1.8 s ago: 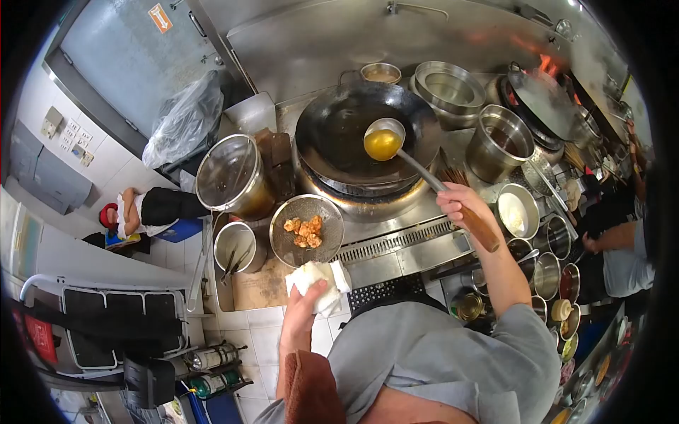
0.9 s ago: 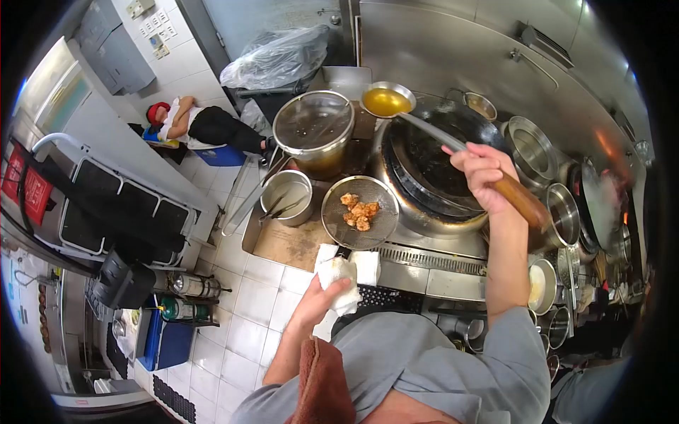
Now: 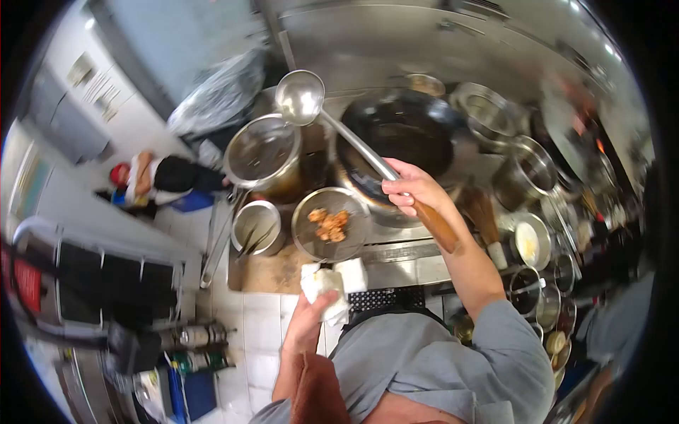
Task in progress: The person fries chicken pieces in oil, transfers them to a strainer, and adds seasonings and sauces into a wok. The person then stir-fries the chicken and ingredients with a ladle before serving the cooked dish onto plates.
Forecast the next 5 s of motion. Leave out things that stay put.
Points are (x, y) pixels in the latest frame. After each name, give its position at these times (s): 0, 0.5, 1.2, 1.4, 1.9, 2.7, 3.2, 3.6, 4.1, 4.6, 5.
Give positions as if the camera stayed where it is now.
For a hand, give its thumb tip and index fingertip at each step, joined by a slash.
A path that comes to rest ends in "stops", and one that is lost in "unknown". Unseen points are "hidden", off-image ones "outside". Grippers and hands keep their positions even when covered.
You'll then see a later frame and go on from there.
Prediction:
steel ladle with wooden handle: (359, 146) (488, 183) (467, 184) (460, 180) (444, 163) (381, 145) (301, 143) (297, 162) (400, 147) (481, 189) (476, 195)
white cloth: (325, 288) (358, 270) (353, 278) (345, 281) (336, 283) (307, 301) (288, 321) (291, 320) (367, 245) (409, 199) (401, 198)
left hand: (333, 295)/(328, 278) (360, 280)/(358, 268) (361, 283)/(357, 269) (356, 286)/(353, 271) (343, 286)/(338, 271) (315, 302)/(312, 285) (295, 320)/(293, 307) (295, 315)/(297, 305) (359, 229)/(376, 231) (407, 181)/(413, 188) (404, 188)/(405, 188)
right hand: (386, 189)/(373, 163) (481, 214)/(483, 196) (479, 196)/(480, 199) (479, 190)/(475, 194) (473, 170)/(458, 176) (414, 138)/(393, 151) (322, 134)/(313, 145) (319, 200)/(312, 172) (424, 189)/(410, 169) (482, 241)/(488, 213) (478, 247)/(483, 221)

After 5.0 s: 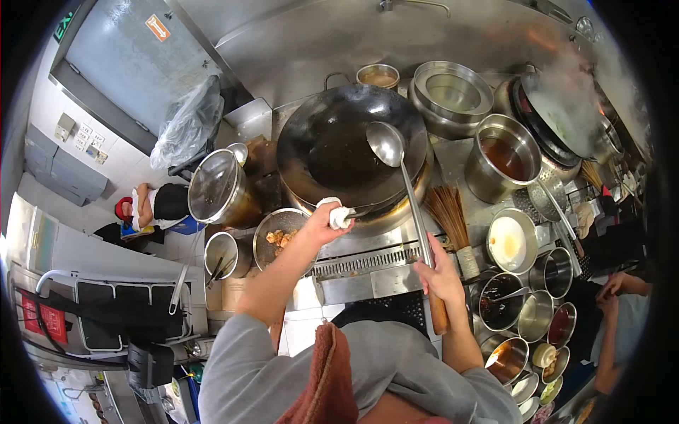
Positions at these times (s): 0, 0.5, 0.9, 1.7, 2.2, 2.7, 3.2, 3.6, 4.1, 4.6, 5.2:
steel ladle with wooden handle: (414, 207) (413, 206) (390, 197) (281, 183) (247, 179) (236, 172) (223, 170) (213, 171) (199, 168) (180, 171) (191, 163)
white cloth: (338, 215) (319, 225) (290, 224) (215, 222) (206, 221) (203, 221) (201, 222) (199, 223) (192, 225) (194, 223) (194, 218)
black wok: (352, 148) (354, 155) (339, 144) (270, 135) (253, 135) (244, 136) (233, 137) (225, 140) (209, 142) (198, 135) (185, 131)
left hand: (339, 205)/(343, 203) (326, 217)/(330, 212) (301, 214)/(307, 207) (233, 204)/(240, 198) (226, 205)/(232, 199) (225, 206)/(230, 199) (221, 204)/(227, 198) (220, 207)/(225, 200) (216, 209)/(219, 199) stops
right hand: (416, 268)/(427, 234) (409, 276)/(425, 239) (388, 272)/(405, 231) (287, 255)/(307, 210) (252, 246)/(273, 203) (239, 240)/(264, 196) (228, 238)/(252, 194) (218, 239)/(242, 195) (207, 239)/(229, 193) (189, 240)/(209, 197) (202, 240)/(224, 194)

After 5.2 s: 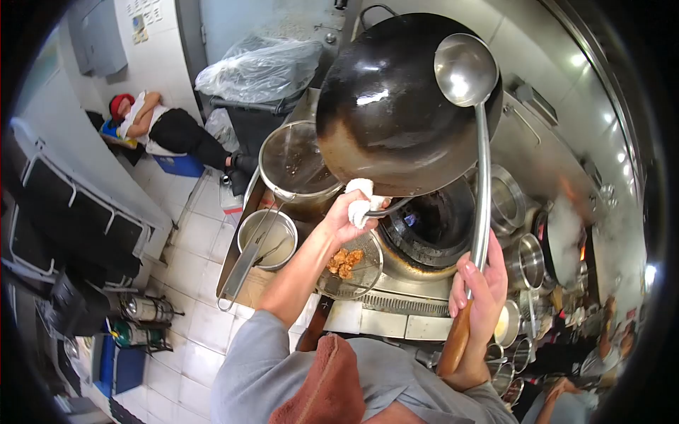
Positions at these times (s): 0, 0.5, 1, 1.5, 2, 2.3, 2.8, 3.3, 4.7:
steel ladle with wooden handle: (484, 180) (498, 265) (525, 280) (506, 359) outside outside outside outside outside
white cloth: (361, 205) (399, 249) (428, 263) (385, 286) (370, 301) (387, 312) (378, 317) stops
black wok: (408, 106) (446, 187) (451, 222) (454, 217) stops
small steel bowl: hidden hidden hidden outside outside outside outside outside (476, 407)
dried chilies and garlic: hidden hidden hidden outside outside outside outside outside (479, 409)
left hand: (366, 199)/(373, 191) (417, 246)/(418, 244) (444, 254)/(449, 259) (408, 295)/(405, 293) (383, 324)/(384, 301) (392, 335)/(403, 315) outside outside (476, 406)/(477, 402)
right hand: (471, 264)/(485, 227) (481, 304)/(494, 278) (516, 314)/(513, 294) (492, 375)/(492, 366) outside outside unknown

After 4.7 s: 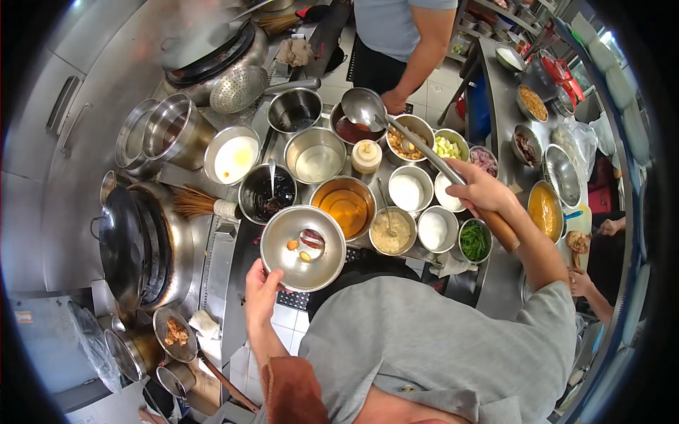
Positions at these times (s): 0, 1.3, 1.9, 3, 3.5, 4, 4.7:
steel ladle with wooden handle: (429, 154) (436, 141) (440, 120) (103, 275) (101, 268) (118, 296) (153, 341)
small steel bowl: (302, 248) (292, 235) (318, 105) (89, 277) (88, 271) (203, 292) (503, 345)
dried chilies and garlic: (307, 245) (294, 236) (325, 116) (123, 271) (132, 257) stops
left hand: (280, 269)/(279, 261) (270, 258)/(271, 255) (308, 135)/(306, 130) (95, 285)/(94, 281) (94, 278)/(88, 272) (228, 308)/(229, 294) (387, 337)/(389, 324)
right hand: (450, 194)/(441, 165) (471, 172)/(461, 161) (517, 167)/(474, 149) (162, 268)/(147, 243) (161, 279)/(154, 259) (362, 308)/(377, 281) (405, 332)/(413, 322)

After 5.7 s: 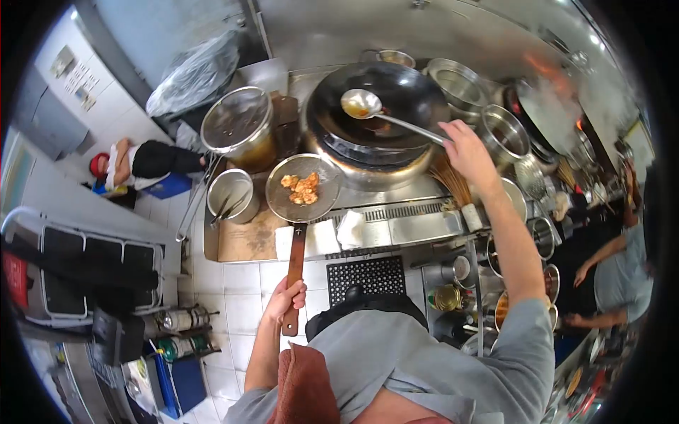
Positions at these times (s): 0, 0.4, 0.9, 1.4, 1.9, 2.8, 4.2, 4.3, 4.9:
steel ladle with wooden handle: (414, 128) (426, 130) (456, 142) (434, 127) (423, 139) (426, 122) (439, 138) (441, 135) (454, 98)
mesh strainer with wooden handle: (303, 190) (299, 168) (337, 87) (288, 161) (293, 165) (286, 173) (236, 110) stops
fried chicken pieces: (301, 188) (308, 161) (378, 109) (390, 108) (360, 112) (374, 103) (388, 110) (390, 104) (379, 114)
left hand: (300, 282)/(299, 282) (317, 299)/(313, 295) (344, 196)/(339, 194) (315, 275)/(309, 273) (312, 262)/(306, 262) (309, 281)/(302, 284) (362, 145)/(361, 140) (394, 149)/(391, 146) (412, 153)/(408, 156)
right hand: (449, 144)/(445, 127) (447, 158)/(443, 151) (454, 170)/(447, 168) (435, 164)/(434, 153) (469, 190)/(459, 171) (436, 161)/(430, 146) (455, 181)/(444, 165) (450, 183)/(444, 164) (468, 142)/(457, 129)

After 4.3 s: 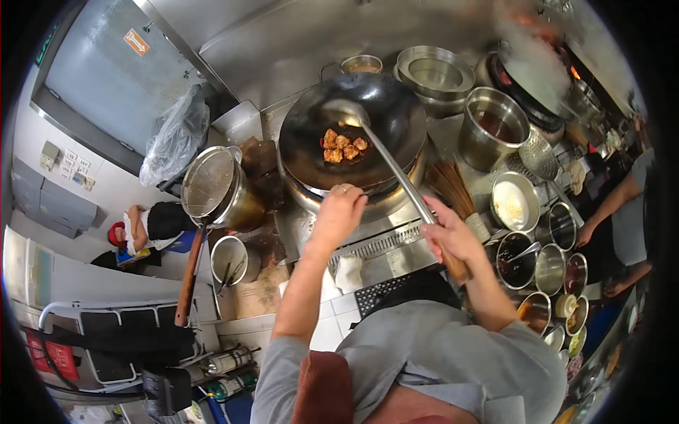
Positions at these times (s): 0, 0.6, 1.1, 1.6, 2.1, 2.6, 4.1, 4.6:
steel ladle with wooden handle: (401, 178) (409, 126) (375, 62) (446, 75) (441, 62) (515, 197) (545, 263) (549, 262)
left hand: (359, 198)/(356, 195) (382, 194)/(378, 200) (375, 188)/(359, 169) (360, 272)/(357, 266) (363, 277)/(361, 265) (436, 273)/(441, 265) (505, 209)/(504, 210) (506, 207)/(505, 208)
right hand: (426, 228)/(420, 200) (442, 169)/(429, 151) (378, 74)/(384, 77) (443, 83)/(442, 85) (440, 96)/(446, 84) (507, 257)/(510, 236) (541, 305)/(548, 283) (545, 302)/(550, 281)

